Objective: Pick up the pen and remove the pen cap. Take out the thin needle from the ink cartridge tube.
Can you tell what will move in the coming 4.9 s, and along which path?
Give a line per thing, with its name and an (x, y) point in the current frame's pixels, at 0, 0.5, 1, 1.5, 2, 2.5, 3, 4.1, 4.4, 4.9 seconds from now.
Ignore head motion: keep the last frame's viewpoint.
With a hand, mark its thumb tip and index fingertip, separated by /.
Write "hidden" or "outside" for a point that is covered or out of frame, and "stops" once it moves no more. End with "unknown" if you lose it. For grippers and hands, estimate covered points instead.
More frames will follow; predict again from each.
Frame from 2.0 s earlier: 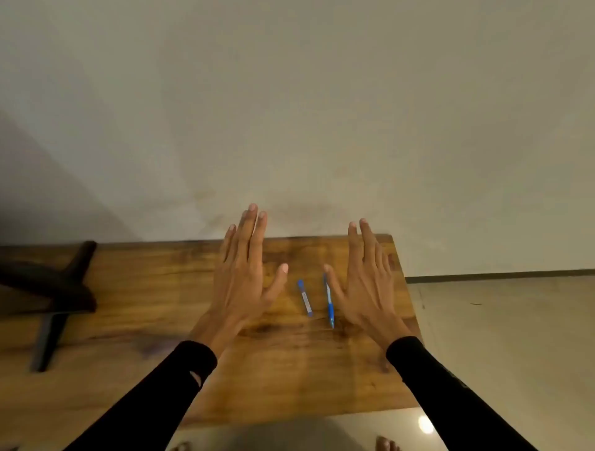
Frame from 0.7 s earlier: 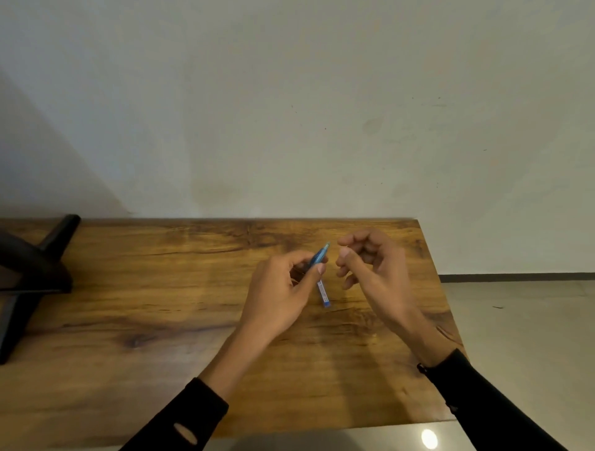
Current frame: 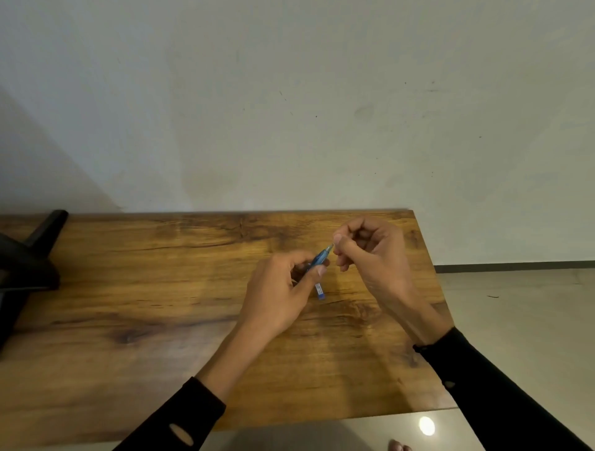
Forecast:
blue mechanical pencil: (319, 259) (314, 257) (308, 253) (311, 255) (316, 260) (310, 258) (289, 265) (283, 267) (270, 301) (270, 301)
clear lead refill tube: (319, 289) (319, 289) (319, 289) (319, 289) (319, 289) (319, 289) (319, 289) (322, 276) (319, 266) (317, 269)
small blue tube cap: (310, 262) (310, 262) (310, 262) (310, 262) (310, 262) (310, 262) (310, 262) (310, 257) (303, 247) hidden
translucent pencil end cap: (334, 243) hidden hidden hidden hidden (348, 251) stops
tiny white eraser: (330, 245) (324, 245) (317, 240) (321, 243) (327, 246) (341, 260) (354, 273) hidden hidden hidden
left hand: (323, 262)/(328, 257) (320, 261)/(324, 254) (313, 257)/(318, 254) (316, 259)/(320, 254) (321, 262)/(325, 256) (316, 260)/(318, 261) (295, 262)/(284, 283) (296, 253)/(294, 256) (290, 229)/(298, 237) (295, 245)/(298, 249)
right hand: (333, 237)/(334, 239) (345, 233)/(346, 234) (348, 254)/(351, 252) (337, 241)/(337, 241) (331, 242)/(331, 245) (352, 268)/(363, 275) (356, 254)/(365, 262) (318, 275)/(327, 278) (315, 264)/(320, 268) (319, 274)/(326, 275)

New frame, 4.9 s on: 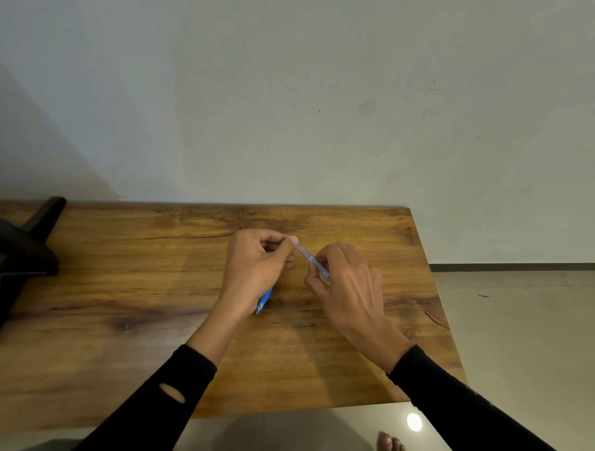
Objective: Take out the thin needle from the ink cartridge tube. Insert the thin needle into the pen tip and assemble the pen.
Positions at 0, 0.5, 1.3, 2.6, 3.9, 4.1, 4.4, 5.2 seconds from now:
blue mechanical pencil: (267, 294) (267, 294) (267, 294) (267, 294) (267, 294) (267, 294) (267, 294) (302, 236)
clear lead refill tube: (314, 261) (334, 250) (305, 263) (341, 262) (334, 286) stops
thin pencil lead: hidden hidden hidden (268, 250) (279, 254) (275, 258) (281, 246) (298, 214)
left hand: (293, 237)/(296, 242) (308, 272)/(306, 275) (211, 211)/(309, 193) (195, 208)/(286, 188) (211, 205)/(299, 187) (213, 205)/(298, 188) (255, 197)/(273, 213) (298, 225)/(301, 225)
right hand: (316, 267)/(323, 268) (331, 249)/(336, 252) (306, 269)/(312, 266) (343, 265)/(343, 260) (298, 273)/(299, 260) (298, 266)/(299, 260) (317, 249)/(320, 247) (354, 205)/(351, 209)

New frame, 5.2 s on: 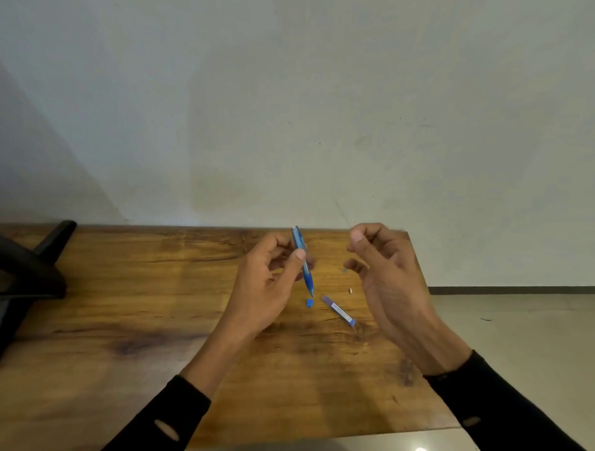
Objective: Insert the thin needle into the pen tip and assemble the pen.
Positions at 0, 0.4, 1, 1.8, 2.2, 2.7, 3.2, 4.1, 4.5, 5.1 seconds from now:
blue mechanical pencil: (304, 261) (269, 237) (275, 243) (293, 250) (301, 234) (327, 251) stops
tiny white eraser: (351, 290) (351, 290) (351, 290) (351, 290) (351, 290) (351, 290) (351, 290) (351, 290) (344, 270) (333, 235)
thin pencil lead: (300, 241) (308, 225) (307, 232) (322, 261) (345, 233) (343, 220) (338, 227) hidden hidden hidden
left hand: (300, 250)/(303, 250) (300, 233)/(304, 232) (306, 240)/(310, 240) (322, 253)/(324, 260) (293, 237)/(319, 251) (323, 254)/(341, 253) (323, 254)/(339, 254) (318, 250)/(336, 252) (317, 251)/(336, 252) (321, 251)/(341, 251)
right hand: (353, 232)/(351, 236) (324, 251)/(322, 254) (314, 258)/(309, 258) (323, 254)/(324, 254) (356, 219)/(355, 220) (355, 211)/(348, 216) (345, 220)/(343, 220) (365, 262)/(366, 265) (353, 286)/(352, 288) (340, 229)/(342, 229)

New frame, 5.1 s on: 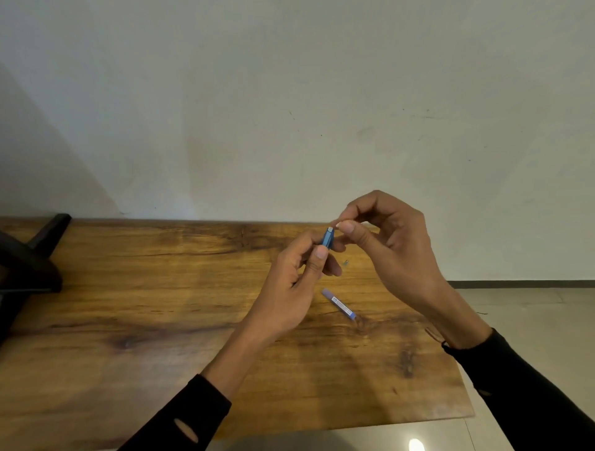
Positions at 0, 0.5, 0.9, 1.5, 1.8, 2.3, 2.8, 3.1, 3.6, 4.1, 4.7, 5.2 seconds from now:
blue mechanical pencil: (327, 240) (330, 244) (329, 245) (329, 242) (324, 240) (322, 238) (324, 241) (324, 242) (325, 238) (414, 157) (428, 127) (427, 125)
translucent pencil end cap: (345, 263) (345, 263) (345, 263) (345, 263) (345, 263) (341, 233) (330, 225) (329, 231) (332, 208) (481, 57) (535, 2) outside
left hand: (323, 243)/(343, 243) (324, 247)/(341, 248) (324, 247)/(342, 249) (323, 245)/(339, 248) (319, 243)/(337, 245) (314, 240)/(333, 243) (319, 244)/(335, 247) (321, 244)/(334, 247) (323, 230)/(337, 233) (284, 136)/(310, 148) (288, 130)/(319, 138) (301, 143)/(327, 143)
right hand: (343, 220)/(344, 220) (341, 227)/(342, 228) (339, 230)/(338, 230) (354, 234)/(351, 214) (358, 264)/(348, 245) (348, 233)/(345, 233) (342, 221)/(334, 219) (339, 227)/(333, 223) (325, 221)/(322, 222) (460, 70)/(425, 126) (487, 22)/(475, 93) (484, 12)/(473, 87)

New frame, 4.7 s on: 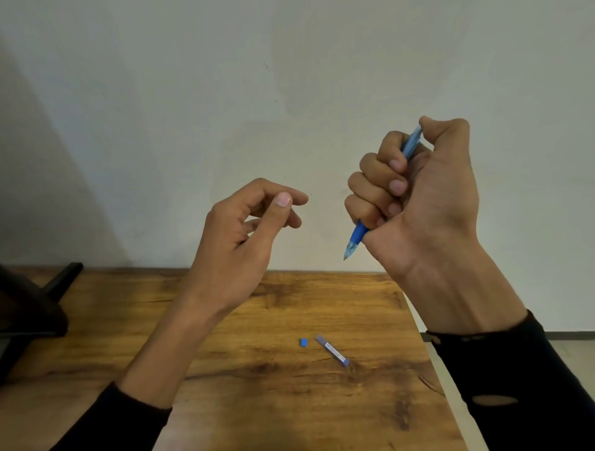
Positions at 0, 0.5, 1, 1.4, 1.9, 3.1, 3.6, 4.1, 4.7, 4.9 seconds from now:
translucent pencil end cap: (419, 127) (415, 125) (415, 127) (412, 125) (418, 127) (420, 129) (419, 131) (421, 132) (420, 132) (405, 136)
left hand: (281, 193)/(304, 198) (291, 203)/(310, 203) (294, 206)/(312, 205) (293, 205)/(311, 205) (294, 208)/(310, 207) (291, 213)/(307, 210) (293, 215)/(307, 212) (295, 218)/(309, 215) stops
right hand: (414, 125)/(408, 170) (411, 120)/(405, 167) (410, 122)/(408, 167) (407, 121)/(405, 167) (412, 123)/(410, 168) (414, 128)/(409, 170) (413, 128)/(409, 170) (414, 130)/(410, 172) (417, 130)/(403, 168) (403, 138)/(379, 157)

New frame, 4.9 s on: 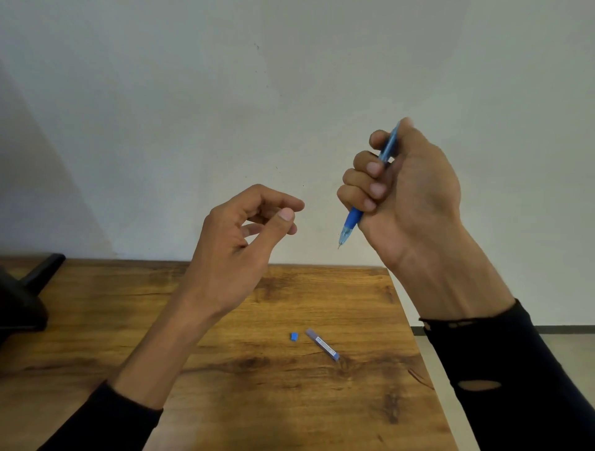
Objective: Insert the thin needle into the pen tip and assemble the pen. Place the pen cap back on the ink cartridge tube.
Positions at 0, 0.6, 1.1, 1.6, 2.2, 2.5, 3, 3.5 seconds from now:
blue mechanical pencil: (370, 184) (351, 317) (331, 328) (318, 319) stops
clear lead refill tube: (323, 344) (323, 344) (323, 344) (304, 312) (273, 289) (275, 290) (289, 304) (290, 306)
small blue tube cap: (293, 337) (293, 337) (293, 337) (293, 337) (293, 337) (293, 332) (302, 276) (296, 291)
translucent pencil end cap: (400, 124) (347, 282) (331, 295) (329, 295) (325, 295) (323, 295) hidden hidden
left hand: (287, 210)/(301, 207) (283, 236)/(294, 233) (281, 239)/(292, 238) (288, 276)/(290, 284) (275, 272)/(278, 278) (277, 274)/(280, 282) (294, 295)/(293, 299) (295, 299)/(293, 303)
right hand: (398, 126)/(373, 144) (345, 291)/(350, 291) (324, 300)/(338, 292) (305, 317)/(319, 316) (289, 309)/(288, 296) (292, 332)/(291, 325) (303, 277)/(307, 274) (299, 290)/(300, 288)

